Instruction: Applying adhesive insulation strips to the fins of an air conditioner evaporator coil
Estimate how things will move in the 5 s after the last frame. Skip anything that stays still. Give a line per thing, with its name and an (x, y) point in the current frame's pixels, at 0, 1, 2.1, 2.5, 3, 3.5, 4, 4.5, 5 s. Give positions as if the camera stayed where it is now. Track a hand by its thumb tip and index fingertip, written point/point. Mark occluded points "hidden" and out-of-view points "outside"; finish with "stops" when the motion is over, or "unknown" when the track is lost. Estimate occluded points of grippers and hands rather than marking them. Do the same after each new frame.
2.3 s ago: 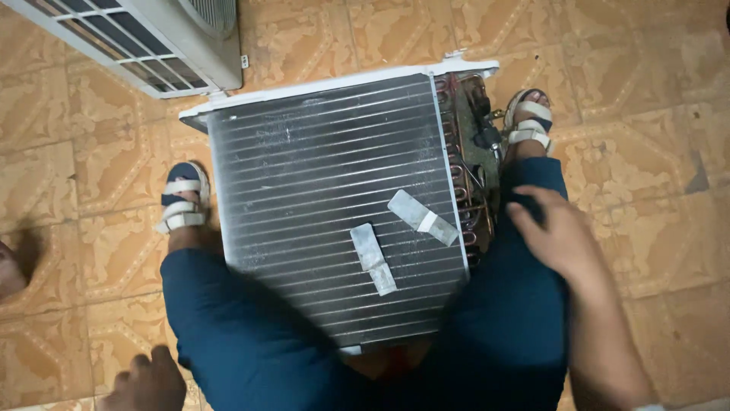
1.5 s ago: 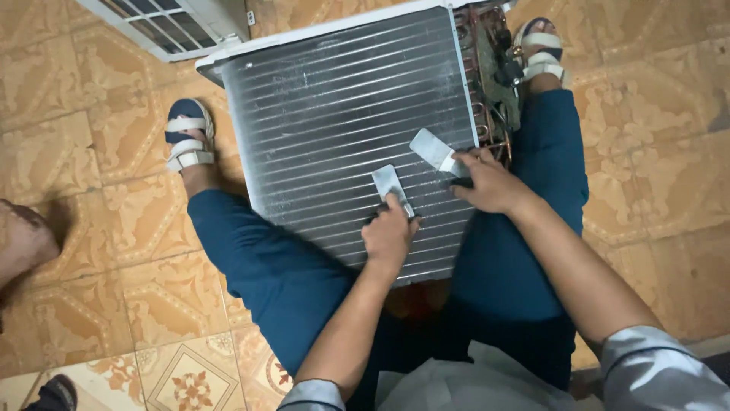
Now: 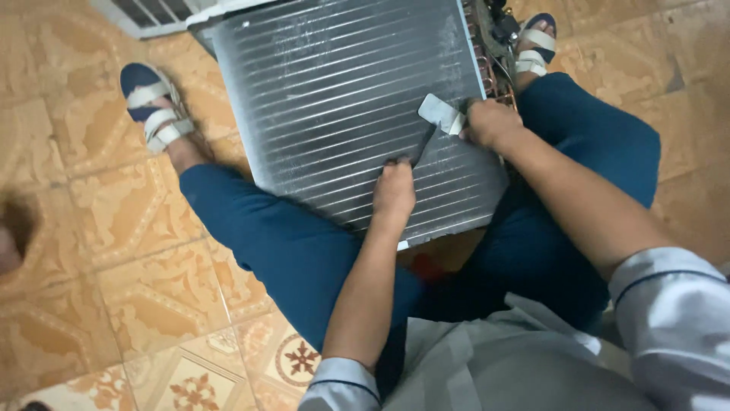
bent gray metal strip: (413, 154) (395, 158) (411, 144) (410, 146) stops
bent gray metal strip: (454, 122) (484, 123) (481, 94) (476, 105) (474, 109) (475, 109) (464, 87) (470, 113) (473, 112)
left hand: (403, 181)/(404, 164) (397, 173)/(398, 170) (414, 156)/(410, 156) (416, 166)/(403, 140) (416, 173)/(405, 140) (417, 171)/(401, 138) stops
right hand: (467, 131)/(479, 125) (496, 122)/(486, 124) (492, 107)/(480, 81) (489, 116)/(477, 91) (484, 121)/(473, 96) (484, 120)/(471, 93) (470, 104)/(466, 73) (483, 123)/(465, 103) (486, 122)/(471, 103)

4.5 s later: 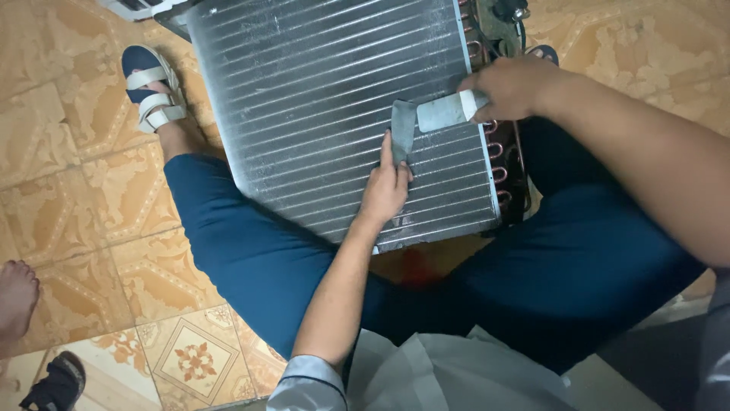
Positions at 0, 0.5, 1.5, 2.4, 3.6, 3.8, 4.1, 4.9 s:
bent gray metal strip: (467, 105) (470, 103) (469, 99) (468, 96) (467, 94) (470, 92) (491, 98) (478, 109)
left hand: (402, 166)/(385, 132) (401, 165)/(388, 132) (400, 169)/(388, 130) (401, 169)/(387, 132) (406, 165)/(393, 129) (403, 165)/(388, 131) (402, 165)/(390, 131) (399, 163)/(399, 145)
right hand: (482, 117)/(464, 92) (485, 115)/(471, 91) (484, 113)/(472, 80) (483, 105)/(485, 85) (482, 108)/(480, 79) (484, 110)/(476, 77) (512, 110)/(498, 85) (475, 116)/(485, 98)

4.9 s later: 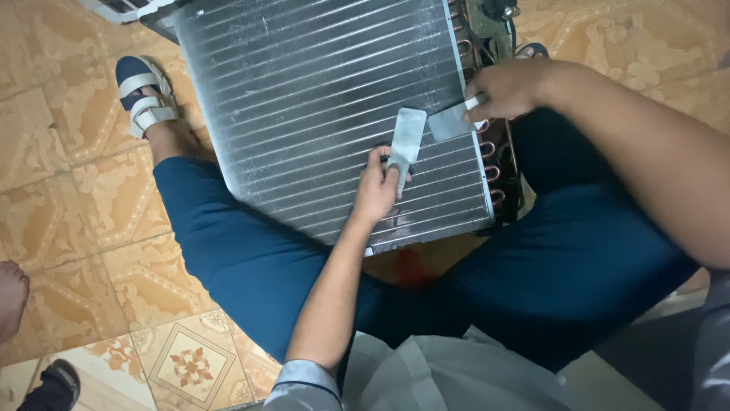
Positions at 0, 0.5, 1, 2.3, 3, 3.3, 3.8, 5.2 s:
bent gray metal strip: (403, 153) (401, 162) (401, 167) (404, 172) (405, 177) (406, 177) (407, 178) (421, 171)
bent gray metal strip: (470, 113) (470, 123) (460, 117) (467, 122) (463, 134) (462, 135) (458, 141) (447, 151)
left hand: (393, 169)/(393, 150) (399, 176)/(399, 170) (398, 175)/(401, 164) (404, 177)/(408, 167) (403, 181)/(407, 173) (403, 182)/(408, 165) (409, 183)/(405, 165) (428, 182)/(412, 163)
right hand: (467, 120)/(477, 102) (468, 131)/(471, 120) (460, 121)/(465, 112) (466, 131)/(470, 117) (467, 136)/(470, 135) (465, 137)/(469, 138) (460, 143)/(475, 153) (448, 154)/(464, 161)

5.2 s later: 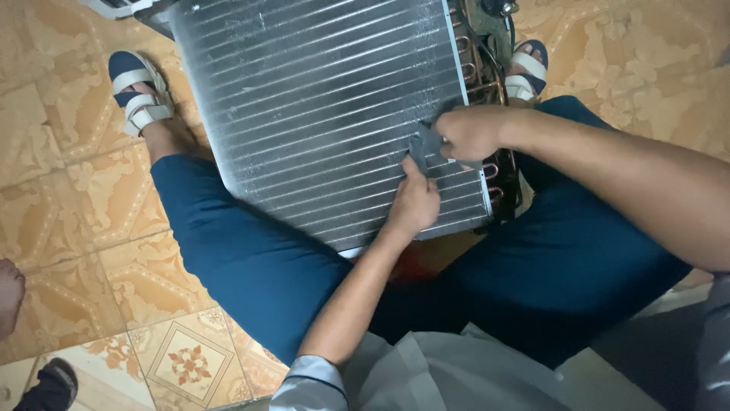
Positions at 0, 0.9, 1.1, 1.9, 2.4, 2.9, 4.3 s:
bent gray metal strip: (420, 167) (401, 162) stops
bent gray metal strip: (446, 146) (467, 108) (468, 105) (477, 62) (452, 63) (437, 103) (429, 111)
left hand: (427, 178)/(411, 159) (402, 168)/(394, 140) (402, 167)/(394, 140) (408, 165)/(391, 140) (400, 164)/(387, 140) (398, 167)/(378, 145) (406, 166)/(397, 151)
right hand: (448, 150)/(464, 156) (472, 113)/(481, 113) (469, 103)/(471, 106) (498, 72)/(483, 53) (463, 87)/(454, 46) (423, 124)/(446, 94) (423, 128)/(437, 87)

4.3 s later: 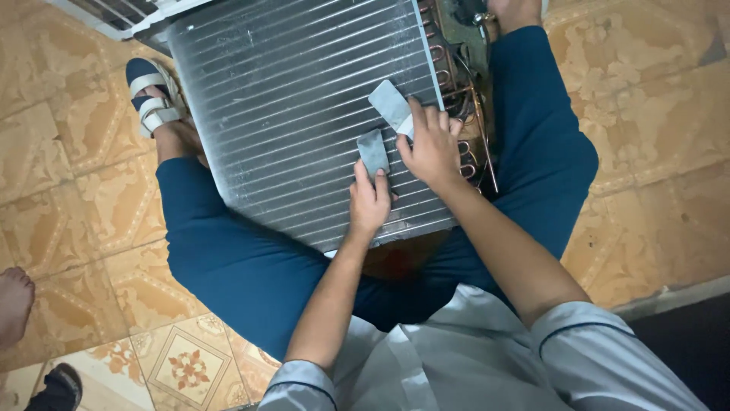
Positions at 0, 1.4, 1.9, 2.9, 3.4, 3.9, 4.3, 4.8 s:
bent gray metal strip: (376, 167) (373, 166) (342, 141) (357, 144) (378, 126) (377, 119) (381, 126) (383, 131)
bent gray metal strip: (405, 122) (438, 101) (439, 96) (438, 103) (453, 102) (438, 109) (438, 111) (431, 110)
left hand: (382, 173)/(374, 160) (384, 181)/(368, 173) (341, 159)/(339, 157) (378, 152)/(369, 160) (388, 127)/(385, 140) (395, 118)/(388, 129) (395, 117)/(390, 125) (394, 120)/(387, 102)
right hand: (401, 138)/(412, 101) (436, 113)/(454, 97) (441, 107)/(448, 104) (421, 116)/(430, 105) (428, 92)/(436, 128) (417, 107)/(428, 116) (415, 108)/(430, 116) (413, 108)/(428, 109)

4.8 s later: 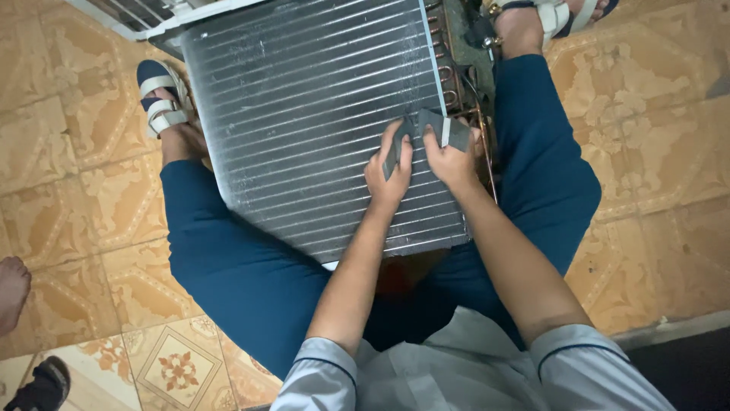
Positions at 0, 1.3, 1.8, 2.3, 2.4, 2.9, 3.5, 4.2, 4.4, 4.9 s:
bent gray metal strip: (396, 148) (394, 149) (391, 145) (390, 145) (389, 143) (392, 143) (392, 143) (360, 142) (373, 139) (384, 146)
bent gray metal strip: (444, 130) (446, 136) (443, 134) (452, 128) (442, 129) (433, 129) (434, 130) (444, 132) (445, 123) (428, 129)
left hand: (407, 138)/(401, 121) (403, 142)/(393, 122) (397, 143)/(386, 119) (396, 143)/(384, 122) (396, 141)/(386, 120) (398, 139)/(388, 119) (398, 140)/(389, 118) (366, 137)/(361, 119) (379, 139)/(378, 136) (389, 142)/(384, 141)
right hand: (425, 127)/(440, 130) (425, 124)/(437, 139) (419, 122)/(430, 134) (412, 102)/(433, 135) (417, 115)/(423, 130) (414, 121)/(429, 133) (413, 122)/(431, 137) (424, 120)/(429, 127) (426, 120)/(424, 136) (412, 122)/(414, 131)

